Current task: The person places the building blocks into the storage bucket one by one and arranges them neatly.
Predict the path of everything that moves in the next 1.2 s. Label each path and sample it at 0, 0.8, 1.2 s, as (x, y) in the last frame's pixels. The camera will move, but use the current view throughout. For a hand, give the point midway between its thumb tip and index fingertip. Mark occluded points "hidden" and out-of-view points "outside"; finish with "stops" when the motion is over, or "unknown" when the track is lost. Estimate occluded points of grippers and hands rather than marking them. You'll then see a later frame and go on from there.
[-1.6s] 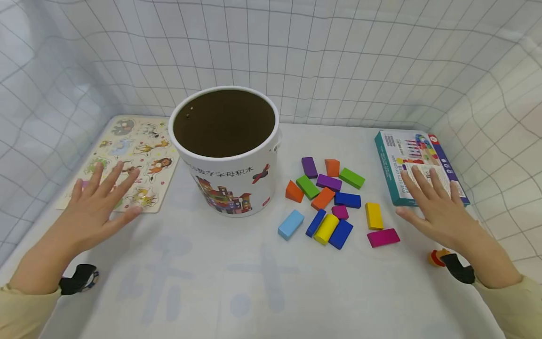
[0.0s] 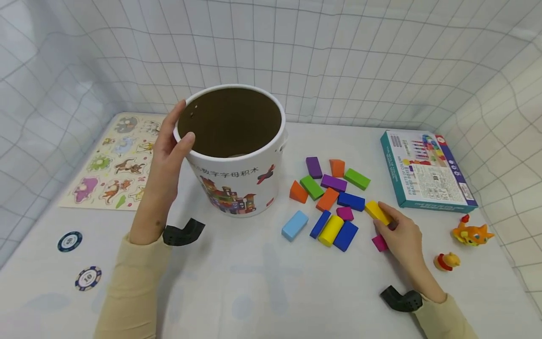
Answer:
yellow rectangular block: (377, 213) (305, 127) (230, 124)
right hand: (368, 210) (303, 129) (226, 119)

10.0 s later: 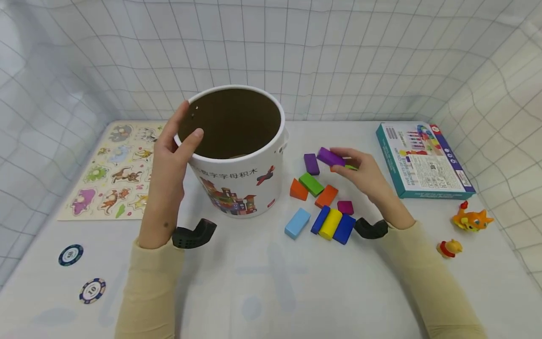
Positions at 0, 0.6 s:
long purple block: (331, 158) (234, 97)
right hand: (322, 159) (226, 95)

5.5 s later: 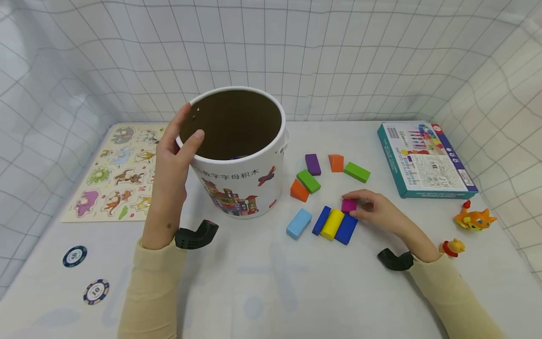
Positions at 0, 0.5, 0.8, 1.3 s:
small magenta cube: (349, 205) (349, 193) (337, 168) (251, 101)
right hand: (337, 205) (337, 193) (327, 166) (244, 98)

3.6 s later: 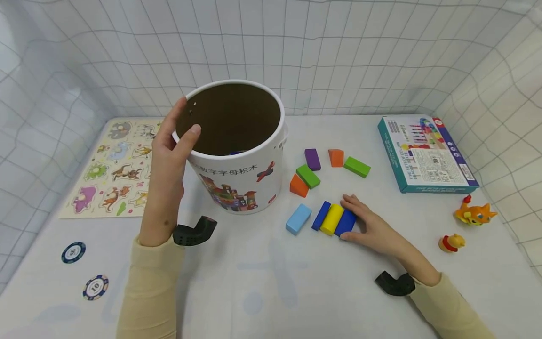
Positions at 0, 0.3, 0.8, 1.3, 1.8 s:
dark blue rectangular block: (346, 223) (346, 223) (351, 226) (340, 156) (256, 96)
right hand: (331, 218) (333, 221) (339, 220) (335, 143) (249, 82)

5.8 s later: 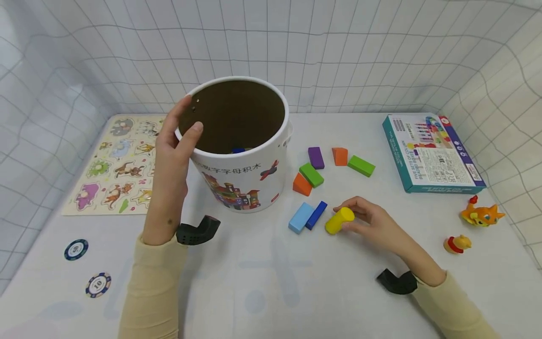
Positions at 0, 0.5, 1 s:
yellow cylinder block: (340, 220) (324, 146) (244, 111)
right hand: (331, 216) (315, 132) (224, 97)

